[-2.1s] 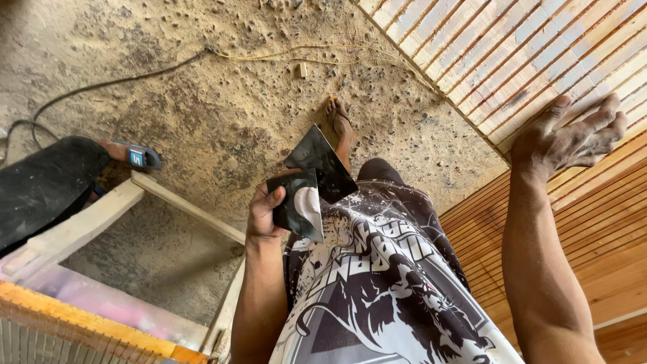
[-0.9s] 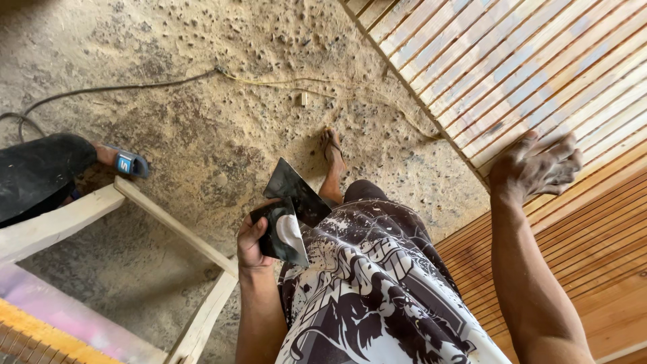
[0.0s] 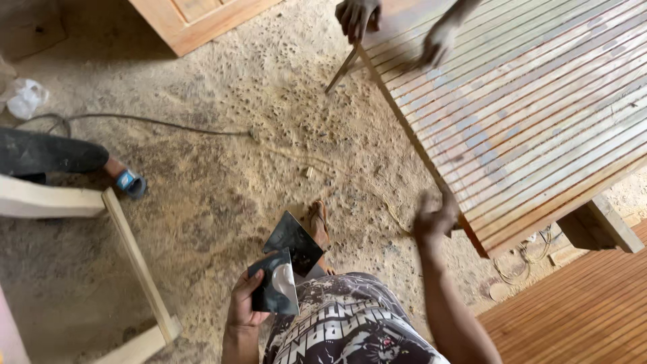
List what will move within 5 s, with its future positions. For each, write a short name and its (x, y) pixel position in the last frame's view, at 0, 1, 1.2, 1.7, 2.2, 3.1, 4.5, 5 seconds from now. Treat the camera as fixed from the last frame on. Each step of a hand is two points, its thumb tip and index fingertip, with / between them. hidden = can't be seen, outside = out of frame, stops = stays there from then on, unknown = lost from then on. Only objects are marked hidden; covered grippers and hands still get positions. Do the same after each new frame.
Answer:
dark scraper plate with a blob of putty: (274, 283) outside outside outside outside outside outside outside
dark putty spreader blade: (293, 241) (193, 361) outside outside outside outside outside outside
left hand: (260, 269)/(272, 255) outside outside outside outside outside outside outside
right hand: (426, 185)/(435, 173) outside/(179, 355) outside outside outside outside outside outside

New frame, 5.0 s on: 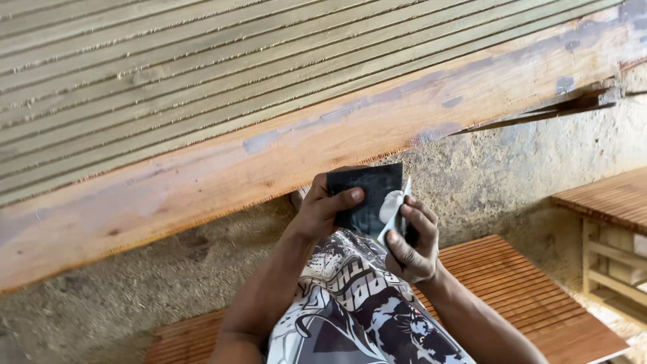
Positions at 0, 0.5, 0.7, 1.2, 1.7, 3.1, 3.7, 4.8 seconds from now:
dark scraper plate with a blob of putty: (368, 199) (362, 238) (369, 254) (290, 182) (221, 149) (225, 117) (220, 119) (230, 164)
dark putty spreader blade: (398, 215) (429, 258) (426, 284) (406, 175) (392, 167) (357, 169) (398, 184) (413, 159)
left hand: (356, 193)/(367, 184) (358, 222)/(366, 216) (369, 236)/(373, 228) (281, 167)/(293, 179) (220, 128)/(234, 134) (224, 97)/(237, 105) (220, 101)/(232, 108) (234, 144)/(243, 147)
right hand: (388, 238)/(390, 235) (433, 274)/(420, 273) (440, 311)/(412, 301) (395, 188)/(419, 174) (375, 171)/(389, 159) (348, 182)/(369, 157) (389, 195)/(415, 175) (408, 165)/(426, 160)

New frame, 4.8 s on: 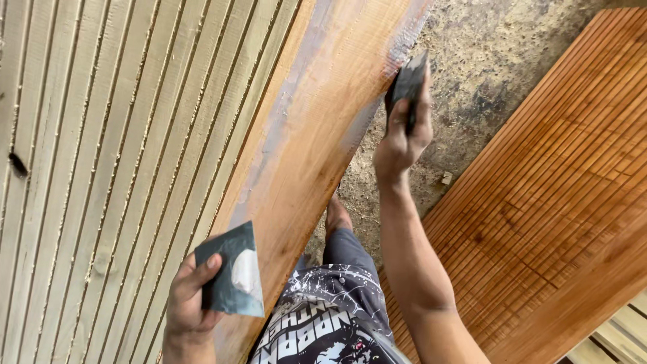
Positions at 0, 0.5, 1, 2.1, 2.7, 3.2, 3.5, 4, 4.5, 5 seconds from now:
dark scraper plate with a blob of putty: (231, 271) (213, 266) (199, 262) (197, 295) (206, 284) (265, 268) (275, 255) (235, 248) (228, 253) (201, 291)
dark putty spreader blade: (407, 87) (394, 161) (384, 105) (354, 171) (326, 223) (302, 310) (328, 275) (374, 150) (365, 145) (314, 241)
left hand: (215, 255)/(229, 239) (193, 251)/(212, 235) (178, 251)/(198, 236) (176, 287)/(197, 271) (186, 273)/(207, 256) (251, 248)/(271, 240) (265, 238)/(283, 227) (216, 230)/(236, 220) (210, 243)/(227, 236) (180, 280)/(199, 265)
right hand: (407, 103)/(427, 72) (393, 161)/(395, 132) (390, 142)/(381, 96) (356, 201)/(348, 181) (327, 242)/(310, 212) (323, 321)/(273, 328) (356, 307)/(303, 308) (373, 171)/(347, 164) (374, 161)/(350, 150) (330, 257)/(290, 252)

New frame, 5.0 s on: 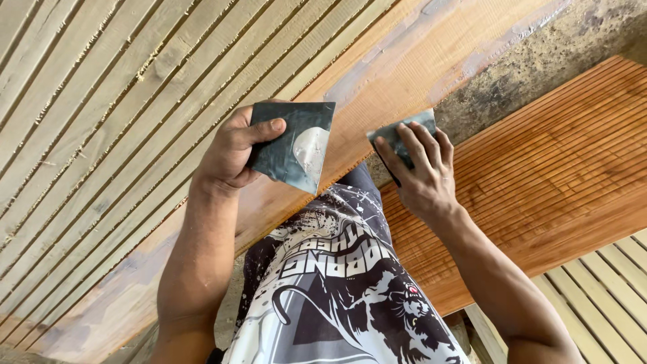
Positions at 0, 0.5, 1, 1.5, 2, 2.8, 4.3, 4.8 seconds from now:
dark scraper plate with a blob of putty: (291, 144) (284, 160) (300, 174) (306, 245) (271, 226) (206, 228) (209, 228) (235, 232)
dark putty spreader blade: (402, 140) (422, 123) (434, 133) (418, 150) (410, 130) (383, 147) (354, 170) (375, 175)
left hand: (279, 121)/(291, 117) (270, 142)/(285, 133) (288, 160)/(304, 152) (297, 234)/(304, 216) (261, 214)/(273, 199) (197, 215)/(213, 203) (202, 211)/(218, 201) (222, 218)/(237, 208)
right hand: (405, 162)/(377, 141) (411, 139)/(406, 115) (414, 152)/(411, 129) (406, 155)/(409, 138) (419, 156)/(409, 122) (364, 162)/(373, 154) (335, 181)/(345, 175) (372, 194)/(365, 166)

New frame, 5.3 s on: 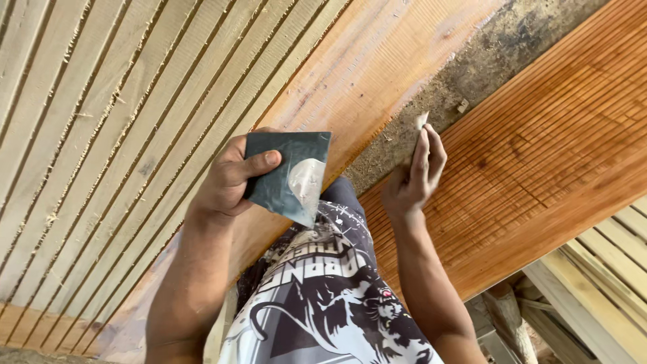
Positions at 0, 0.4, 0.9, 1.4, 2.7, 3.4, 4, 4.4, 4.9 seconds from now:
dark scraper plate with a blob of putty: (288, 175) (290, 181) (299, 184) (291, 189) (244, 235) (227, 240) (205, 263) (210, 265) (203, 274)
dark putty spreader blade: (421, 129) (388, 142) (409, 137) (378, 166) (384, 153) (361, 170) (364, 198) (356, 171) (319, 215)
left hand: (275, 156)/(290, 147) (280, 163)/(295, 156) (288, 161)/(304, 153) (281, 172)/(298, 165) (234, 224)/(251, 211) (215, 233)/(230, 218) (192, 251)/(208, 235) (197, 257)/(212, 243) (188, 268)/(205, 250)
right hand: (409, 150)/(411, 125) (383, 159)/(382, 139) (406, 162)/(388, 126) (370, 182)/(371, 168) (377, 169)/(371, 142) (366, 188)/(354, 164) (362, 208)/(357, 188) (364, 193)/(348, 164) (320, 233)/(299, 207)

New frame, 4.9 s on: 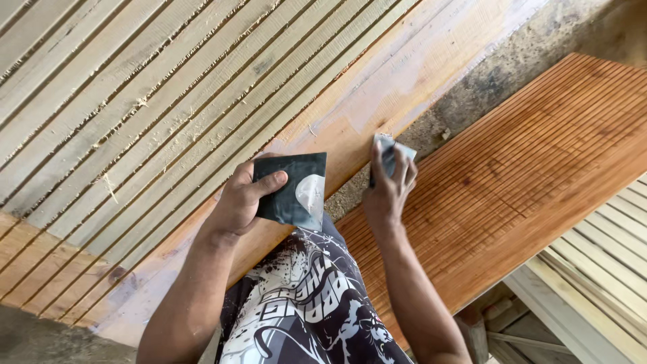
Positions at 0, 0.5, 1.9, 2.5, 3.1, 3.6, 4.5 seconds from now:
dark scraper plate with a blob of putty: (291, 189) (304, 192) (299, 248) (256, 259) (185, 295) (185, 310) outside
dark putty spreader blade: (390, 158) (399, 144) (379, 179) (418, 124) (346, 184) (345, 166) (300, 361)
left hand: (283, 174)/(291, 168) (298, 176)/(306, 172) (290, 239)/(296, 226) (244, 250)/(253, 237) (171, 289)/(187, 270) (172, 303)/(188, 285) outside
right hand: (383, 182)/(376, 145) (397, 175)/(394, 140) (394, 188)/(373, 167) (422, 154)/(420, 113) (358, 207)/(343, 172) (350, 190)/(345, 162) (305, 353)/outside

